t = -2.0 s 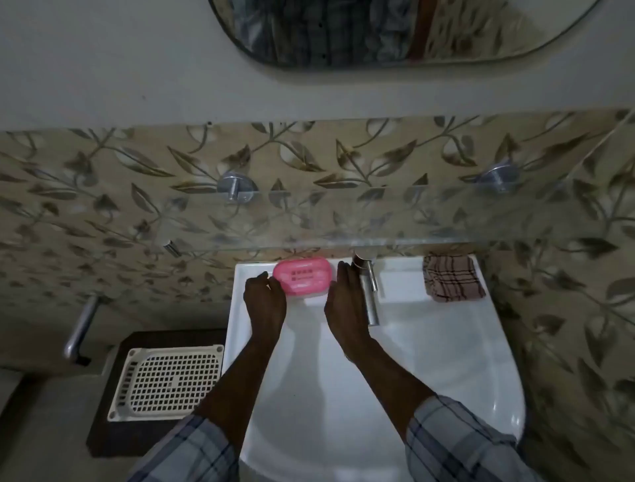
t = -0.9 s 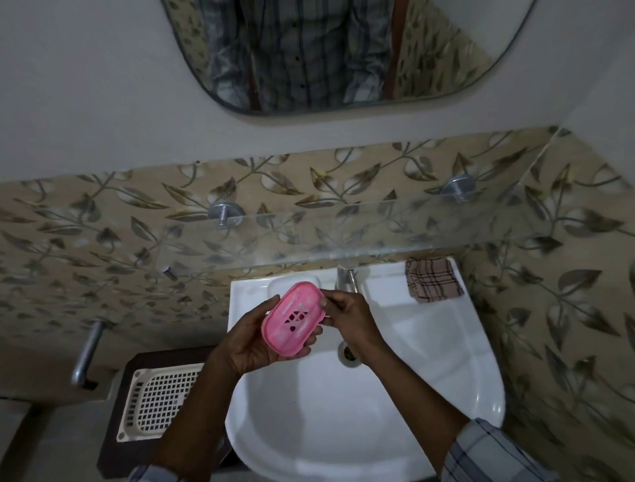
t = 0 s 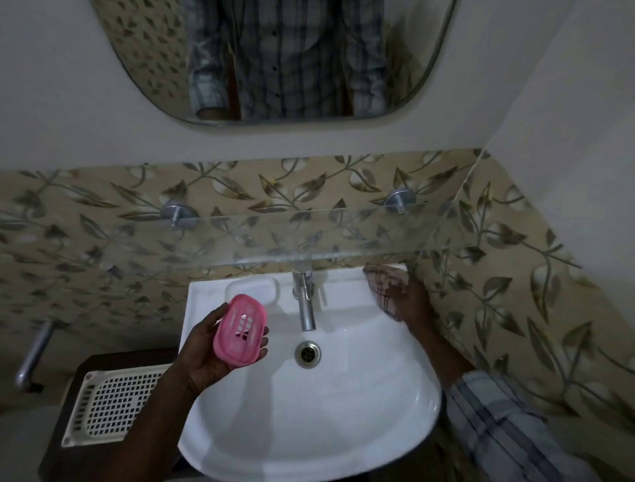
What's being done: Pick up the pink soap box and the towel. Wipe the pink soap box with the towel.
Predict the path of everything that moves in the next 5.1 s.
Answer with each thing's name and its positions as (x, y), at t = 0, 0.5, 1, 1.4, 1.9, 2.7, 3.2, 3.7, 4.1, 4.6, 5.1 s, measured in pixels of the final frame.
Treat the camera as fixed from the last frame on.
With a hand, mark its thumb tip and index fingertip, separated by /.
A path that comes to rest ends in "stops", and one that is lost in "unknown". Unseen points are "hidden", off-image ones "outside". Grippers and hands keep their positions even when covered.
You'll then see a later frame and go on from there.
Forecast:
pink plastic soap box: (240, 330) (253, 333) (254, 344) (249, 332) (251, 321) (235, 322) (219, 327) (224, 328) (233, 288) (233, 346) (227, 315)
pink checked towel: (386, 289) (351, 317) (260, 319) (259, 305) (262, 295) (251, 330) (251, 357) (247, 362) (236, 319) (237, 323) (288, 309)
left hand: (235, 307)/(263, 324) (249, 307)/(278, 329) (252, 303)/(280, 319) (254, 291)/(279, 299) (238, 292)/(271, 295) (240, 290)/(270, 308) (236, 303)/(265, 318) (231, 299)/(260, 314) (218, 282)/(249, 291) (236, 298)/(262, 302) (206, 292)/(243, 299)
right hand: (391, 285)/(389, 275) (346, 312)/(342, 288) (265, 327)/(254, 312) (261, 313)/(250, 298) (262, 314)/(259, 293) (256, 336)/(239, 321) (258, 326)/(248, 327) (260, 342)/(245, 333) (244, 335)/(236, 320) (253, 323)/(236, 304) (282, 299)/(277, 282)

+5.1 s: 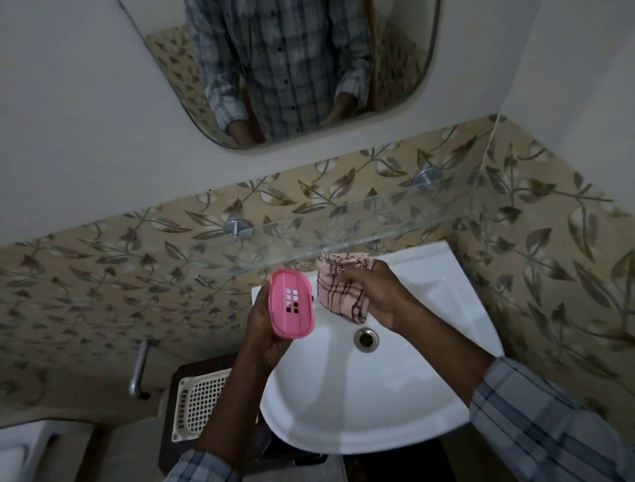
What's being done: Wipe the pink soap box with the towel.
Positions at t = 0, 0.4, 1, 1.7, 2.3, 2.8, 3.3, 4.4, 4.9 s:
pink plastic soap box: (292, 303) (306, 289) (298, 317) (306, 355) (295, 323) (300, 325) (302, 328) (304, 333) (303, 292)
pink checked towel: (342, 286) (317, 321) (353, 310) (316, 330) (320, 322) (310, 319) (352, 285) (302, 305) (326, 337)
left hand: (272, 285)/(302, 289) (295, 294)/(333, 298) (288, 290)/(311, 304) (318, 313)/(336, 329) (283, 298)/(311, 305) (292, 294)/(323, 305) (294, 299)/(318, 318) (300, 296)/(316, 300) (302, 292)/(305, 282)
right hand: (336, 280)/(330, 266) (334, 325)/(320, 294) (362, 303)/(351, 294) (329, 326)/(311, 324) (323, 315)/(319, 315) (318, 339)/(316, 318) (352, 297)/(355, 281) (316, 304)/(304, 293) (318, 313)/(313, 325)

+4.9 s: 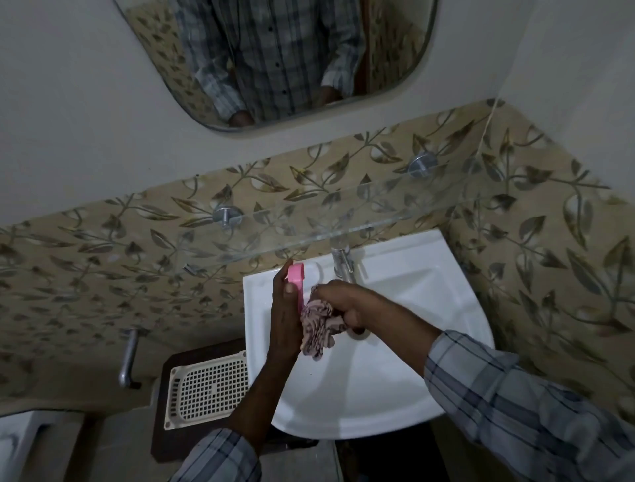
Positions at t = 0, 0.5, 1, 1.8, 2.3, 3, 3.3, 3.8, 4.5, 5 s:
pink plastic soap box: (296, 281) (292, 299) (299, 303) (290, 295) (289, 307) (285, 301) (298, 304) (295, 285) (296, 303) (287, 293)
pink checked towel: (319, 326) (304, 314) (324, 291) (295, 327) (312, 325) (324, 332) (309, 288) (286, 319) (331, 300) (336, 332)
left hand: (295, 281)/(297, 271) (284, 285)/(317, 295) (279, 279)/(306, 281) (280, 279)/(312, 293) (289, 285)/(319, 300) (273, 276)/(298, 281) (291, 273)/(317, 281) (285, 275)/(310, 292) (282, 278)/(309, 282) (265, 280)/(294, 277)
right hand: (311, 303)/(306, 315) (328, 314)/(299, 308) (328, 283)/(329, 288) (312, 336)/(287, 319) (328, 318)/(305, 317) (316, 314)/(321, 316) (303, 291)/(307, 281) (305, 332)/(278, 305) (332, 285)/(326, 289) (316, 305)/(324, 315)

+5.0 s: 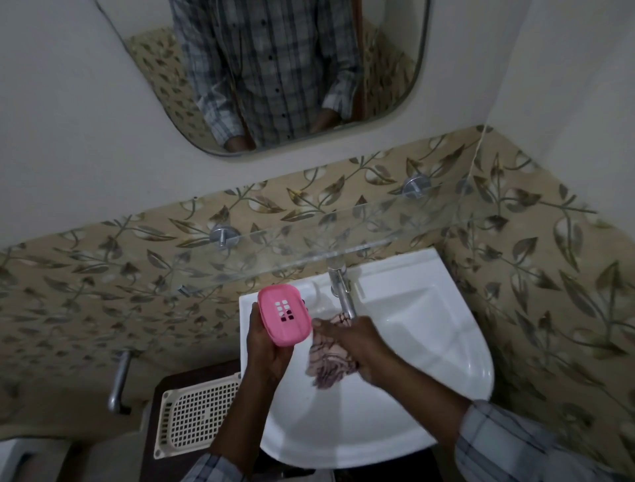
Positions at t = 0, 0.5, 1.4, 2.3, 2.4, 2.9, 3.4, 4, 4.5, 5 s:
pink plastic soap box: (284, 314) (300, 314) (288, 331) (291, 332) (292, 326) (296, 331) (298, 336) (289, 330) (284, 342) (291, 343)
pink checked towel: (332, 355) (330, 339) (297, 315) (307, 360) (304, 350) (305, 322) (321, 367) (312, 349) (336, 345) (331, 322)
left hand: (261, 301)/(290, 297) (292, 299)/(297, 302) (277, 304)/(301, 300) (286, 310)/(311, 309) (282, 309)/(308, 306) (285, 312)/(311, 305) (291, 315)/(310, 305) (278, 314)/(301, 319) (271, 320)/(302, 326) (273, 324)/(304, 323)
right hand: (313, 327)/(321, 337) (305, 338)/(314, 331) (306, 323)/(296, 307) (321, 347)/(304, 344) (312, 354)/(304, 340) (301, 311)/(301, 308) (302, 358)/(303, 352) (309, 344)/(298, 334) (318, 323)/(325, 306) (328, 333)/(323, 322)

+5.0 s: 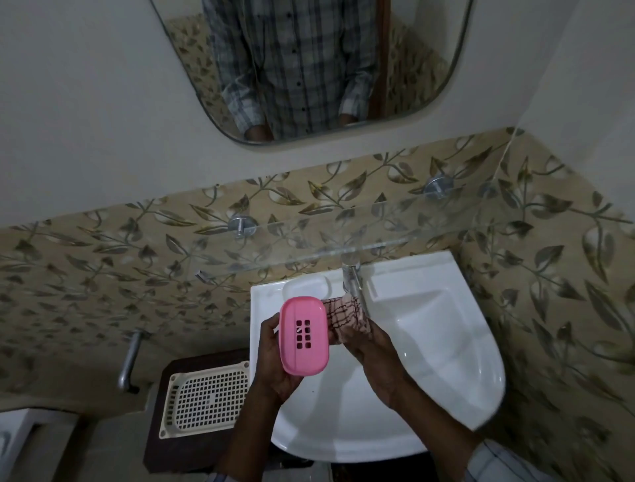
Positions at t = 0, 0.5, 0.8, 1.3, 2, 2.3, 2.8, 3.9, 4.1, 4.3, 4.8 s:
pink plastic soap box: (304, 335) (315, 345) (309, 348) (311, 343) (305, 334) (311, 327) (312, 327) (299, 304) (315, 304) (312, 322) (312, 329)
pink checked towel: (345, 317) (357, 314) (356, 329) (357, 323) (327, 339) (329, 343) (327, 348) (331, 312) (339, 304) (336, 321) (333, 331)
left hand: (287, 315)/(317, 316) (300, 325)/(331, 329) (301, 321)/(327, 328) (293, 323)/(326, 327) (306, 309)/(332, 320) (310, 302)/(336, 317) (315, 307)/(334, 317) (308, 304)/(309, 294) (326, 319)/(316, 296) (294, 307)/(322, 318) (310, 301)/(337, 317)
right hand: (342, 328)/(336, 317) (363, 311)/(359, 300) (354, 315)/(343, 313) (362, 321)/(352, 308) (343, 339)/(329, 321) (343, 350)/(327, 330) (340, 347)/(321, 345) (312, 310)/(311, 310) (312, 321)/(321, 314) (326, 346)/(326, 316) (348, 334)/(332, 325)

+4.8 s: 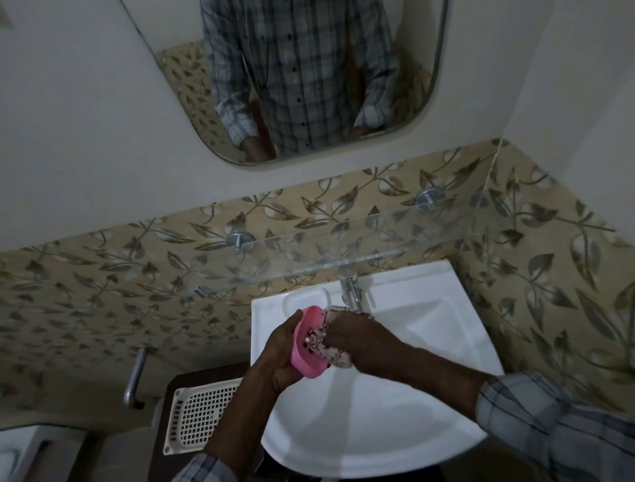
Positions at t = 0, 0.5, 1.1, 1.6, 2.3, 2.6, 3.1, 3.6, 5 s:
pink plastic soap box: (309, 342) (301, 341) (310, 324) (308, 320) (313, 345) (311, 339) (324, 351) hidden (308, 354)
pink checked towel: (328, 343) (318, 366) (331, 318) (319, 345) (330, 334) (314, 355) (329, 315) (304, 340) (315, 320)
left hand: (306, 314)/(333, 329) (293, 312)/(317, 328) (308, 332)/(299, 312) (293, 311)/(324, 325) (299, 314)/(332, 324) (286, 310)/(331, 330) (322, 332)/(322, 347) (311, 340)/(315, 353) (308, 340)/(315, 341)
right hand: (343, 346)/(327, 337) (329, 363)/(310, 354) (302, 342)/(314, 326) (313, 356)/(313, 351) (332, 340)/(318, 334) (337, 348)/(310, 339) (333, 331)/(317, 304) (320, 341)/(307, 308) (311, 328)/(298, 303)

